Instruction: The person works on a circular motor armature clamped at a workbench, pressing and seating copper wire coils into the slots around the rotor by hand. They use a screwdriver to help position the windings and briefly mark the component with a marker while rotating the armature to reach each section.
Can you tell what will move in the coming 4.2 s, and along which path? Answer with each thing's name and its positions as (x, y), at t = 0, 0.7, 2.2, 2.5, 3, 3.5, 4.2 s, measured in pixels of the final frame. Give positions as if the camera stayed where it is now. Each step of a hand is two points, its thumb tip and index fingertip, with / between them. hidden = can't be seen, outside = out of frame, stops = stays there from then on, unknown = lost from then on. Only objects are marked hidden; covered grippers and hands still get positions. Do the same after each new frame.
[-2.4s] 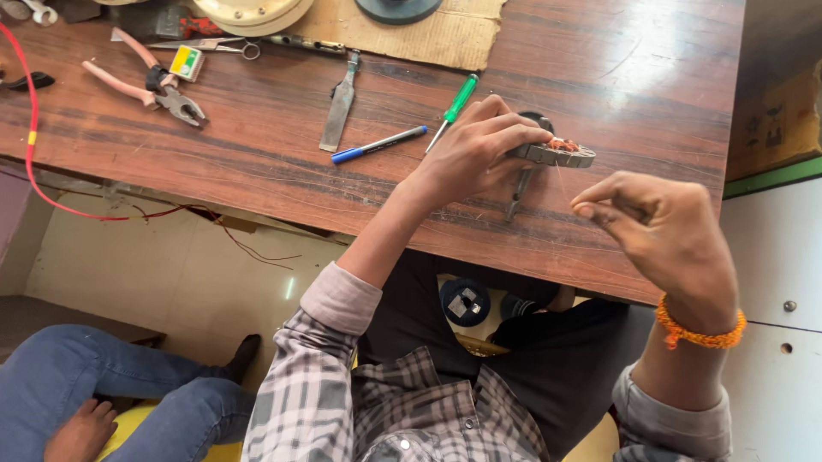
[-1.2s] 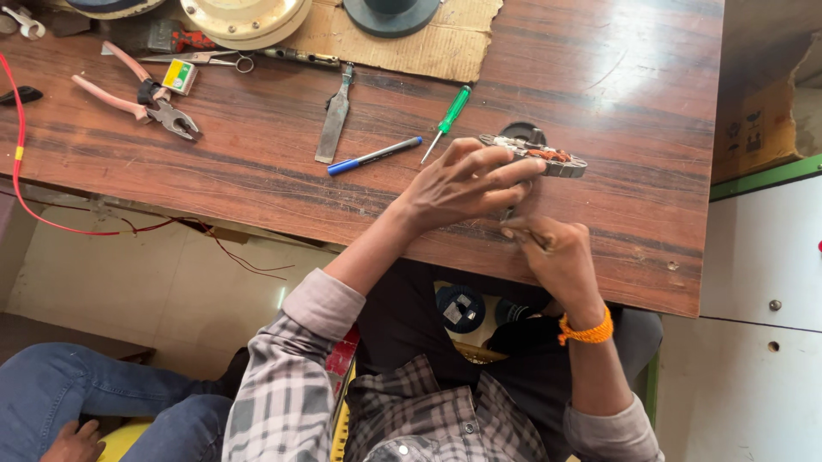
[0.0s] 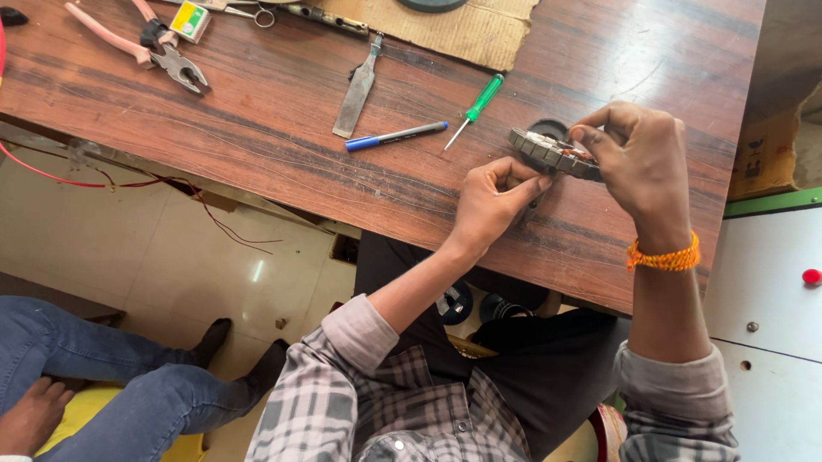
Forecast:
thin copper wire strand: (569, 139) (599, 140) (564, 190) (535, 193) (522, 208) (548, 210) (566, 159)
left hand: (546, 182)/(540, 188) (559, 186)/(584, 149) (557, 177)/(576, 151) (555, 179)/(575, 151) (507, 195)/(556, 190) (517, 189)/(516, 184) (538, 192)/(534, 185)
right hand: (582, 127)/(578, 125) (612, 126)/(616, 126) (570, 195)/(572, 194) (541, 196)/(538, 186) (524, 210)/(521, 201) (560, 223)/(558, 214) (579, 157)/(583, 150)

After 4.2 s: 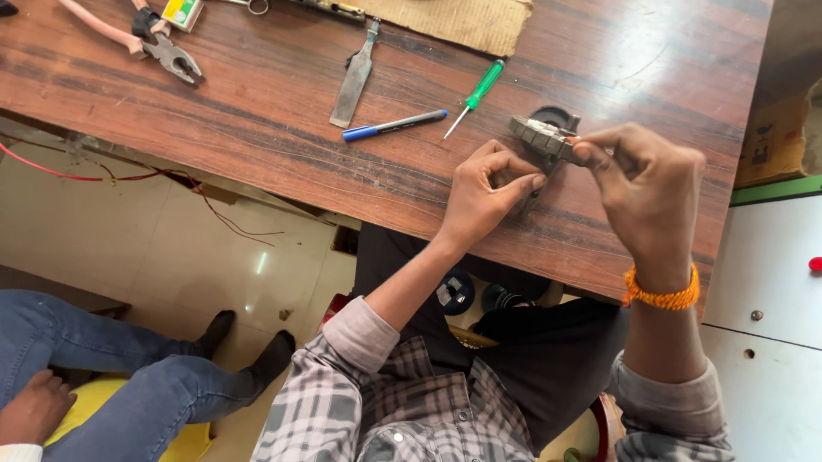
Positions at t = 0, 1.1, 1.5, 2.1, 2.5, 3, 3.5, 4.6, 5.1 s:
circular motor armature with copper coils: (550, 142) (559, 142) (555, 142) (561, 156) (565, 156) (566, 157) (564, 155) (545, 140) (559, 143)
thin copper wire strand: (569, 146) (586, 108) (601, 109) (633, 143) (570, 192) (558, 201) (522, 199) (560, 146) (571, 124)
left hand: (541, 180)/(536, 174) (548, 161)/(546, 161) (555, 158)/(551, 157) (543, 169)/(569, 143) (552, 169)/(578, 144) (550, 172)/(579, 145) (549, 167)/(576, 141) (544, 177)/(537, 177) (548, 168)/(542, 174)
right hand: (583, 144)/(587, 137) (595, 98)/(598, 97) (616, 98)/(618, 100) (665, 134)/(666, 134) (589, 212)/(584, 199) (568, 221)/(564, 210) (526, 207)/(520, 202) (570, 136)/(575, 133) (582, 117)/(581, 114)

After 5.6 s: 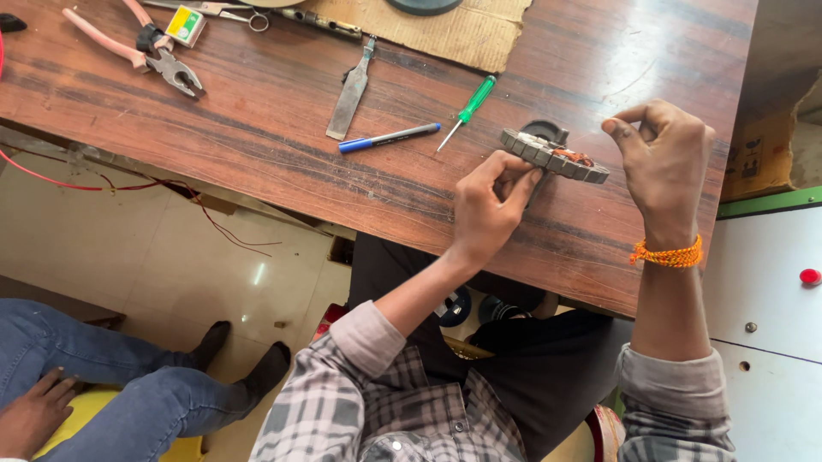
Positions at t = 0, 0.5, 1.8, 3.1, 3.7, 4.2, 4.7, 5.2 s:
thin copper wire strand: (596, 135) (616, 162) (514, 208) (554, 155) (577, 133) (610, 139) (559, 186) (530, 204)
left hand: (539, 170)/(532, 168) (551, 183)/(576, 151) (529, 190)/(565, 182) (532, 195)/(530, 193) (545, 167)/(542, 170) (556, 184)/(576, 150) (542, 180)/(563, 148) (539, 175)/(567, 154)
right hand: (611, 120)/(617, 116) (632, 158)/(637, 154) (515, 205)/(516, 202) (564, 144)/(567, 138) (586, 124)/(589, 121) (627, 128)/(634, 130) (568, 200)/(567, 198) (531, 220)/(530, 215)

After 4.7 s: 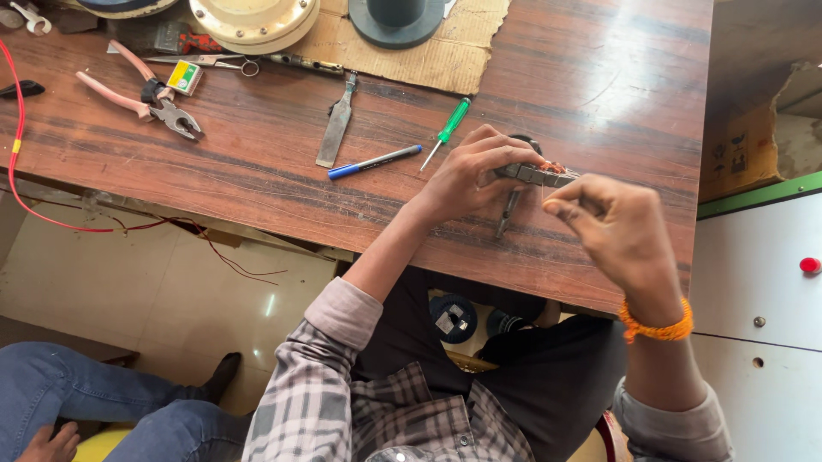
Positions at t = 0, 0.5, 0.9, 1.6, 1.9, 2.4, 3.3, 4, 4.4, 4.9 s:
circular motor armature with copper coils: (536, 173) (536, 169) (524, 168) (519, 166) (522, 166) (533, 164) (537, 170) stops
thin copper wire strand: (542, 194) (519, 214) (503, 226) (529, 195) (532, 153) (556, 141) (575, 172) (517, 207) (499, 211) (519, 227)
left hand: (526, 189)/(542, 158) (524, 186)/(546, 163) (487, 217)/(515, 203) (518, 201)/(508, 197) (517, 193)/(506, 196) (525, 181)/(515, 179) (524, 187)/(558, 111) (523, 189)/(565, 138) (526, 183)/(576, 121) (485, 193)/(522, 188)
right hand: (552, 207)/(551, 204) (522, 229)/(520, 224) (508, 237)/(507, 229) (536, 189)/(542, 184) (544, 143)/(544, 138) (565, 130)/(568, 126) (582, 169)/(585, 164) (521, 216)/(519, 212) (499, 218)/(499, 210) (524, 239)/(523, 232)

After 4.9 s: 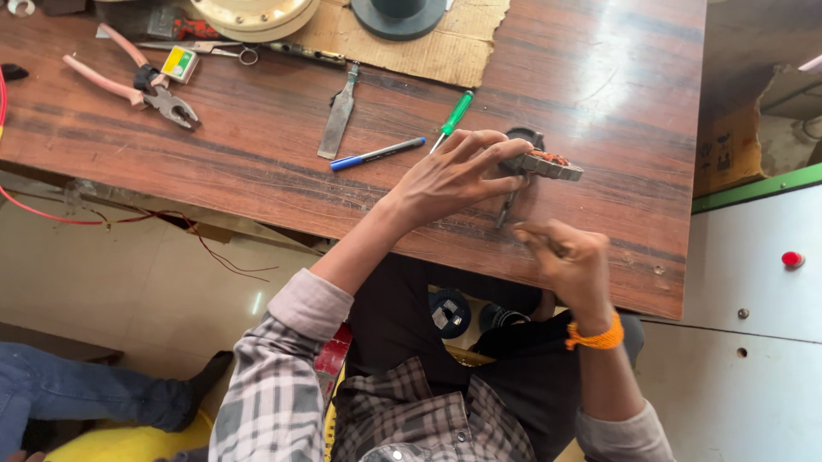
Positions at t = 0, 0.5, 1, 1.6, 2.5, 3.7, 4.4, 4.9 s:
circular motor armature with copper coils: (537, 163) (523, 154) (535, 156) (536, 167) (539, 167) (527, 157) (534, 159) (539, 166)
thin copper wire strand: (518, 221) (539, 165) (546, 136) (582, 143) (537, 194) (534, 187) (552, 136) (582, 140)
left hand: (483, 187)/(520, 183) (523, 193)/(513, 186) (527, 174)/(518, 173) (533, 184)/(558, 139) (532, 182)/(554, 150) (517, 193)/(509, 186) (528, 174)/(521, 169) (533, 181)/(550, 144)
right hand: (522, 233)/(521, 226) (548, 159)/(553, 150) (554, 129)/(554, 124) (598, 137)/(603, 133) (532, 212)/(533, 207) (541, 184)/(547, 180) (560, 126)/(563, 122) (597, 128)/(602, 127)

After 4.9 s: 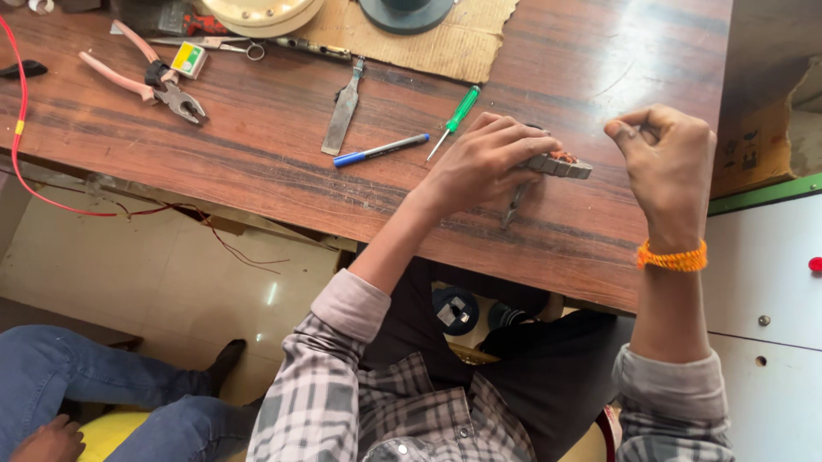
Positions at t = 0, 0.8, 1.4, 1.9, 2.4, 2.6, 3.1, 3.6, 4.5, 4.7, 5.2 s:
circular motor armature with copper coils: (548, 164) (552, 163) (546, 159) (543, 155) (538, 152) (547, 154) (553, 161) (539, 165) (550, 163) (544, 157) (541, 154)
thin copper wire strand: (595, 137) (541, 189) (520, 222) (542, 204) (549, 141) (563, 132) (596, 145) (562, 172) (522, 206) (534, 209) (537, 185)
left hand: (542, 179)/(561, 141) (547, 179)/(570, 146) (508, 200)/(528, 190) (524, 192)/(518, 186) (533, 185)/(528, 190) (535, 178)/(531, 179) (541, 193)/(558, 153) (545, 180)/(565, 151) (514, 192)/(549, 184) (525, 191)/(528, 179) (531, 199)/(523, 191)
right hand: (611, 124)/(616, 123) (541, 202)/(538, 195) (523, 230)/(522, 225) (556, 216)/(560, 206) (562, 130)/(560, 127) (574, 122)/(572, 119) (612, 136)/(614, 136) (571, 176)/(570, 170) (525, 213)/(526, 205) (539, 215)/(539, 208) (543, 185)/(546, 180)

